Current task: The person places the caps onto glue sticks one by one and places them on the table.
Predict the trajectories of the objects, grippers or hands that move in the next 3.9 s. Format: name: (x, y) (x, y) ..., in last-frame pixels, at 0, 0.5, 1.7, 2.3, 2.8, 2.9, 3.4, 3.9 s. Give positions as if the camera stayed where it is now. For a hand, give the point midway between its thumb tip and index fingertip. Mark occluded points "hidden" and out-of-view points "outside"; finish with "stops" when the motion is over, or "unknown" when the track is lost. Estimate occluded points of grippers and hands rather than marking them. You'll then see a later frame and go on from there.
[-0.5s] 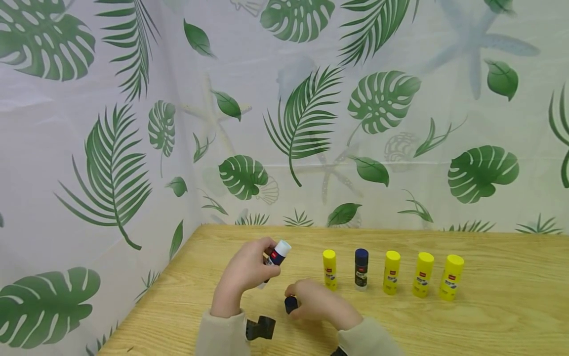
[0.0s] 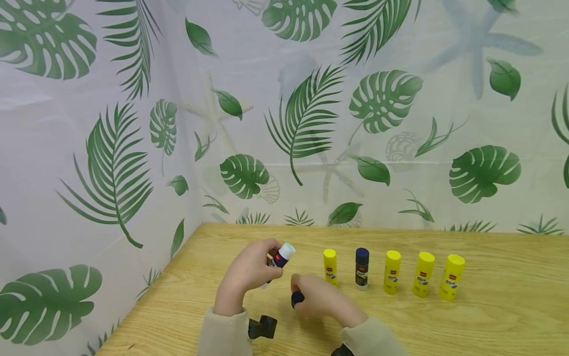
dark blue glue stick: (278, 260) (282, 262) (295, 265) (300, 257) (300, 246) (295, 246) (293, 270) (293, 271)
dark blue glue stick cap: (297, 299) (309, 264) (311, 260) (316, 251) (307, 237) (297, 235) (291, 254) (291, 256)
left hand: (291, 255) (295, 257) (309, 260) (316, 250) (315, 241) (310, 242) (307, 259) (306, 261)
right hand: (302, 291) (310, 261) (313, 257) (318, 249) (332, 241) (340, 244) (377, 261) (375, 268)

